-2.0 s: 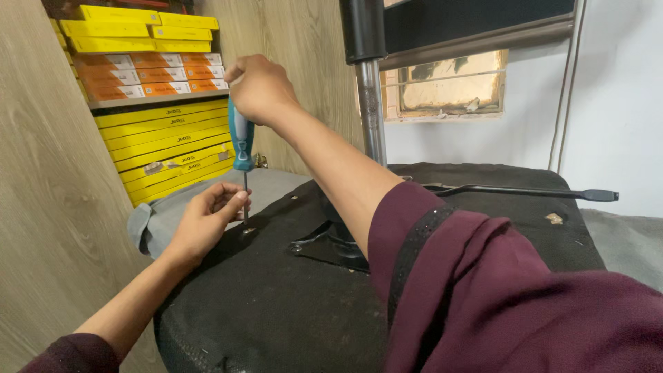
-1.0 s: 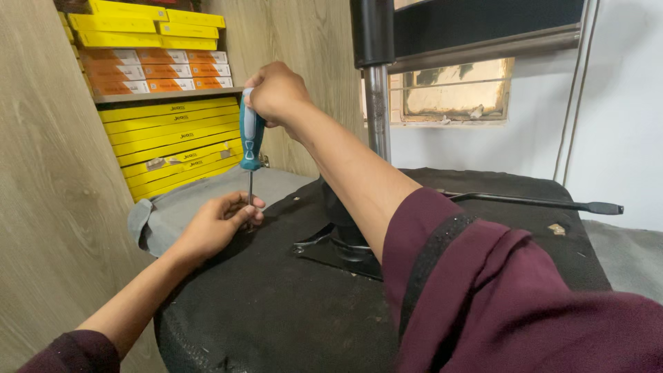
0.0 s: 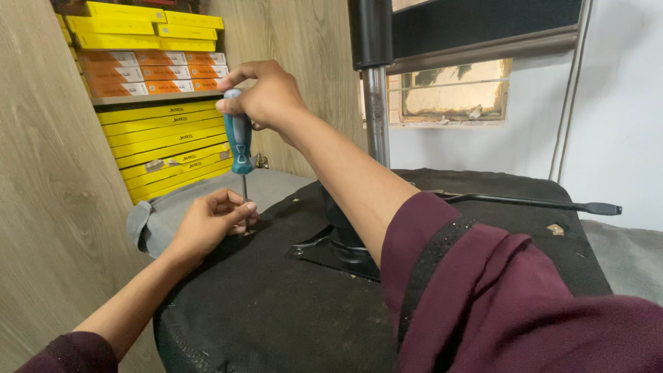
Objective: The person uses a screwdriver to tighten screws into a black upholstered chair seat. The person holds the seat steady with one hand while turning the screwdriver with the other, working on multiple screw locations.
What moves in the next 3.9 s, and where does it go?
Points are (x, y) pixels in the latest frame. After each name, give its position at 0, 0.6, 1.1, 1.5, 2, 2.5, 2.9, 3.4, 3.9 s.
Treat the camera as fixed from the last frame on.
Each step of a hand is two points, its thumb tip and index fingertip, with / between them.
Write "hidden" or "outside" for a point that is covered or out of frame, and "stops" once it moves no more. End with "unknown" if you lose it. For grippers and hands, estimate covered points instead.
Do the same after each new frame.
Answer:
left hand: (250, 206)/(249, 211) (244, 200)/(254, 202) (250, 206)/(256, 209) (252, 207)/(255, 212) (249, 209)/(261, 207) (251, 209)/(261, 208) (248, 203)/(263, 205) (247, 199)/(258, 206) (250, 202)/(254, 205)
right hand: (222, 108)/(224, 89) (236, 103)/(237, 81) (239, 102)/(241, 83) (234, 105)/(236, 88) (232, 102)/(232, 87) (228, 105)/(231, 92) (237, 102)/(236, 87) (231, 107)/(235, 90) (233, 106)/(240, 89)

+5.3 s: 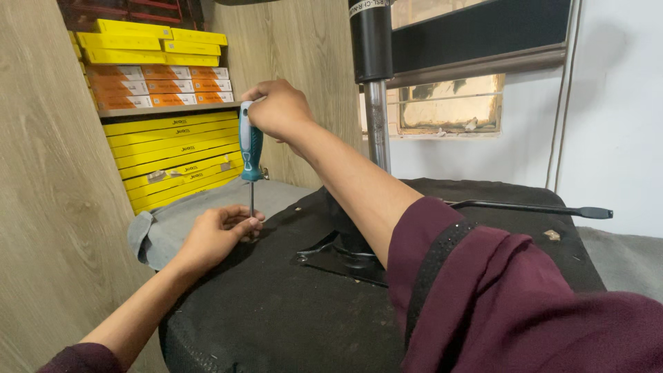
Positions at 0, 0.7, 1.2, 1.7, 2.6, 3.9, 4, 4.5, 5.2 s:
right hand: (255, 114)/(246, 102) (243, 115)/(248, 106) (243, 114)/(249, 104) (254, 112)/(252, 102) (257, 114)/(253, 103) (246, 119)/(246, 106) (252, 119)/(250, 102) (255, 119)/(250, 99) (243, 127)/(246, 108)

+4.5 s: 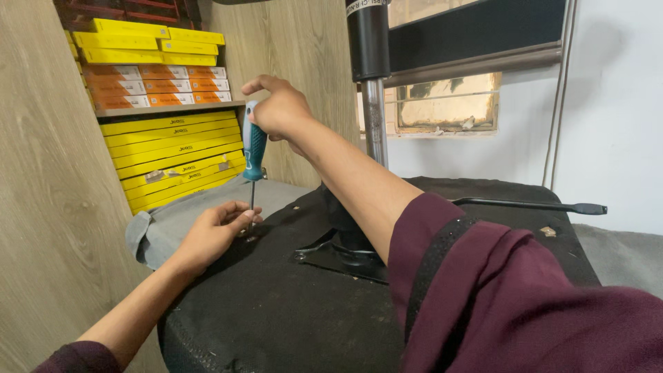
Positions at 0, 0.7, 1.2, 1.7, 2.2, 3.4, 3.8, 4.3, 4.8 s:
left hand: (248, 213)/(254, 213) (253, 216)/(256, 222) (251, 219)/(253, 221) (252, 217)/(251, 223) (255, 224)/(253, 225) (255, 221)/(249, 224) stops
right hand: (253, 117)/(247, 97) (241, 125)/(243, 106) (239, 122)/(242, 107) (242, 112)/(233, 103) (250, 120)/(240, 102) (245, 114)/(244, 101) (245, 115)/(242, 102) (255, 114)/(245, 99) (246, 115)/(243, 100)

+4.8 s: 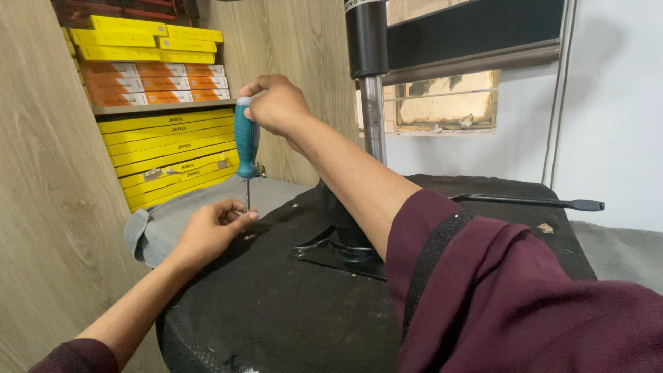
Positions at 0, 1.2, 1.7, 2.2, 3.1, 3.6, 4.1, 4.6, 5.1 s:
teal and grey screwdriver: (247, 163) (249, 162) (247, 163) (245, 163) (246, 163) (247, 163) (249, 162) (247, 164) (229, 162)
right hand: (245, 111)/(242, 95) (243, 113)/(249, 99) (248, 112)/(241, 97) (228, 113)/(229, 102) (235, 107)/(234, 97) (238, 111)/(241, 101) (240, 111)/(241, 100) (242, 101)/(238, 102) (209, 118)/(225, 101)

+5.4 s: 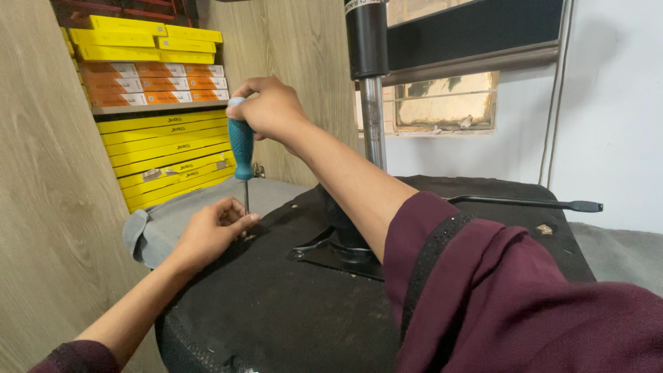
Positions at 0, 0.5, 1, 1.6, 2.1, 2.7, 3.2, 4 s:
left hand: (254, 219)/(243, 224) (252, 221)/(249, 220) (249, 220)/(250, 222) (253, 219)/(248, 224) (253, 219)/(246, 227) (253, 219)/(253, 213) (253, 220)/(251, 218) (251, 216)/(255, 214)
right hand: (233, 110)/(235, 98) (241, 115)/(245, 99) (240, 108)/(246, 102) (236, 112)/(242, 107) (244, 115)/(244, 98) (251, 112)/(251, 97) (249, 109)/(248, 101) (247, 105)/(245, 94)

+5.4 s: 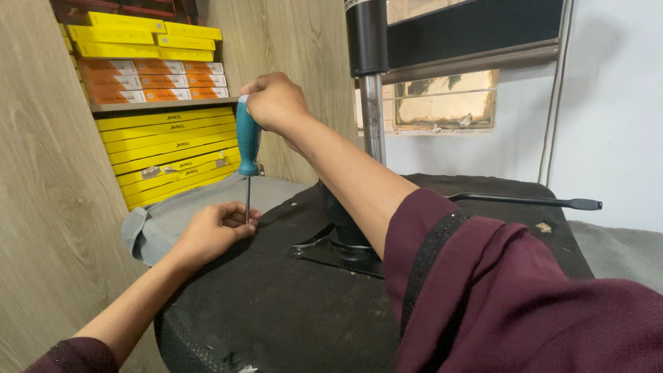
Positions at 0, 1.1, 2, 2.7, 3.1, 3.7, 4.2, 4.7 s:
right hand: (246, 105)/(243, 93) (232, 112)/(233, 98) (228, 105)/(235, 96) (238, 102)/(234, 92) (242, 104)/(236, 90) (234, 105)/(236, 93) (234, 110)/(236, 94) (230, 105)/(242, 99)

